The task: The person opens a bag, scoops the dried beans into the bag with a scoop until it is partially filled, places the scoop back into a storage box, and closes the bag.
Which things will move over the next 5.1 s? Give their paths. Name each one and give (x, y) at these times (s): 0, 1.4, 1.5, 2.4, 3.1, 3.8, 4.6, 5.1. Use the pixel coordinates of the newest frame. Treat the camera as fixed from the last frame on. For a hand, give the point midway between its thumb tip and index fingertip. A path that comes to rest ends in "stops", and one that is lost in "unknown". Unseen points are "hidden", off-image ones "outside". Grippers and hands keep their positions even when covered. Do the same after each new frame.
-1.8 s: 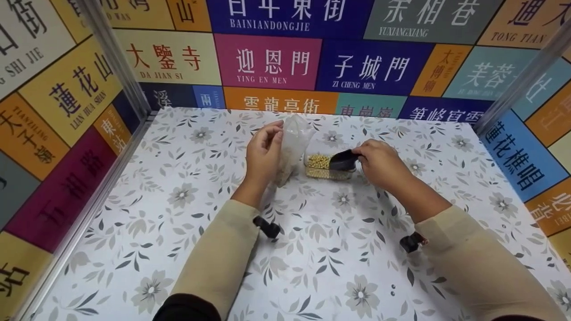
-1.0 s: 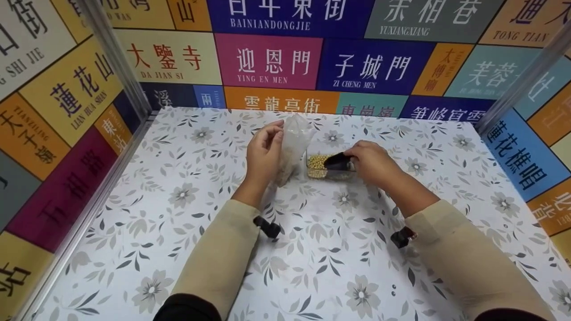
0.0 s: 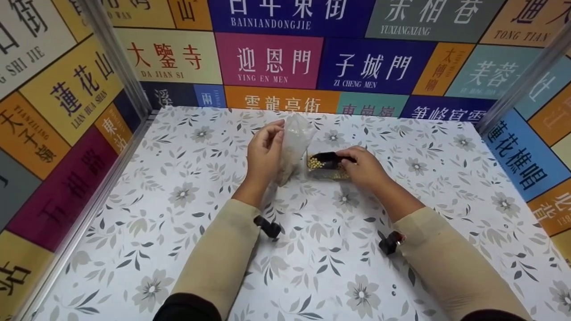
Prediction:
black plastic scoop: (327, 160) (342, 123) (339, 118) (325, 117) (343, 134) (344, 154) (342, 154) (329, 155)
right hand: (345, 153) (366, 118) (363, 112) (346, 108) (364, 125) (361, 142) (359, 147) (347, 145)

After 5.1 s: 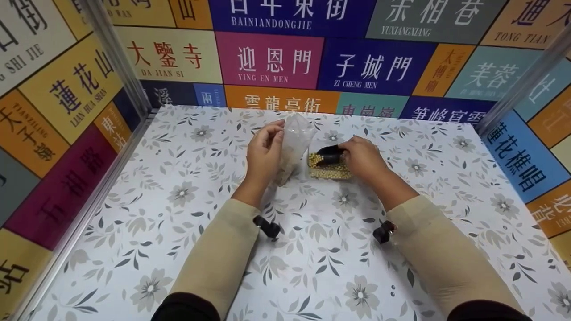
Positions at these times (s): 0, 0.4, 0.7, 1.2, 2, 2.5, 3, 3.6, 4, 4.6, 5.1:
black plastic scoop: (329, 155) (324, 155) (323, 153) (325, 153) (334, 141) (335, 120) (321, 118) (335, 119) (345, 143) (345, 160) (344, 161)
right hand: (347, 146) (343, 147) (344, 145) (346, 145) (356, 135) (359, 114) (342, 111) (358, 112) (367, 134) (362, 149) (361, 151)

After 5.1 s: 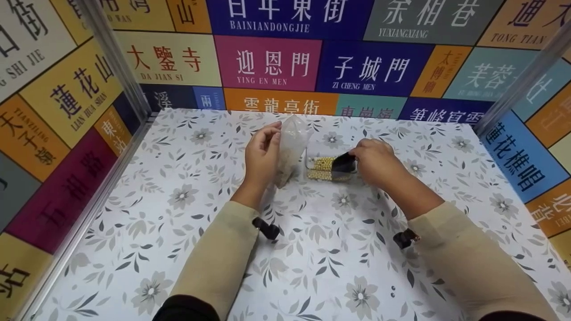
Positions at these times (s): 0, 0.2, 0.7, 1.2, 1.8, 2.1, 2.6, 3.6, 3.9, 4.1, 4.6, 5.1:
black plastic scoop: (344, 162) (342, 163) (328, 162) (325, 162) (325, 162) (326, 160) (331, 150) (318, 118) (322, 119) (332, 121) (344, 139) (345, 150)
right hand: (360, 152) (357, 153) (346, 155) (342, 154) (345, 154) (348, 153) (354, 143) (340, 109) (344, 110) (354, 113) (365, 131) (363, 142)

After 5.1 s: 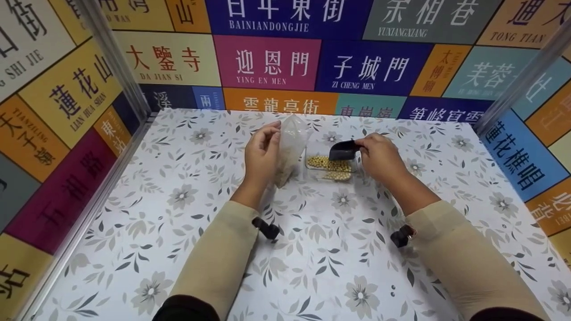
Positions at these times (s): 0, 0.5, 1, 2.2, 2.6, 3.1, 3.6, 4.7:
black plastic scoop: (344, 150) (342, 154) (336, 156) (323, 152) (329, 149) (335, 126) (324, 119) (335, 127)
right hand: (363, 141) (360, 145) (353, 146) (345, 145) (350, 143) (359, 120) (349, 112) (358, 122)

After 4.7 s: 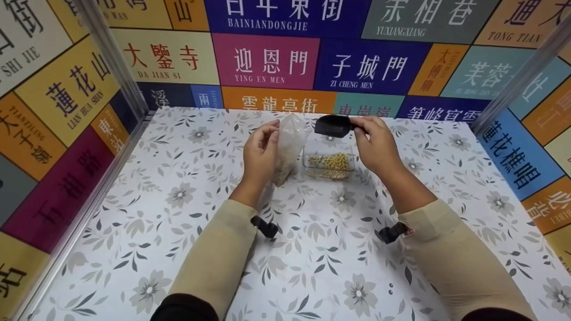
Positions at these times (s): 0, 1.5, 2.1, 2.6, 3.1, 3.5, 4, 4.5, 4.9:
clear plastic zip bag: (288, 149) (291, 149) (302, 158) (310, 175) (306, 173) (306, 174) (309, 177) stops
black plastic scoop: (334, 126) (324, 159) stops
left hand: (284, 128) (288, 129) (301, 133) (321, 142) (304, 131) (305, 134) (300, 143) stops
right hand: (357, 121) (340, 146) (327, 145) (327, 149) (329, 149) (329, 149) (336, 144) (338, 148) (338, 150)

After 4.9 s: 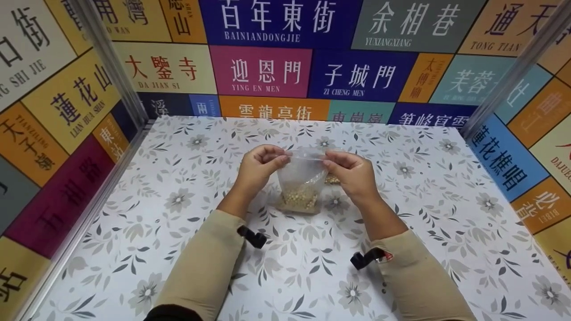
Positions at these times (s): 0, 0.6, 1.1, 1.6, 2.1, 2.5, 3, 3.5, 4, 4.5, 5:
clear plastic zip bag: (302, 182) (301, 181) (301, 181) (301, 182) (301, 183) (301, 185) (301, 186) (301, 186) (301, 181) (298, 180) (276, 173)
left hand: (291, 151) (290, 150) (293, 152) (294, 154) (301, 153) (307, 156) (309, 157) (308, 156) (291, 151) (281, 146) (257, 139)
right hand: (330, 154) (331, 155) (329, 154) (327, 155) (323, 156) (317, 158) (316, 158) (317, 158) (329, 153) (330, 152) (308, 144)

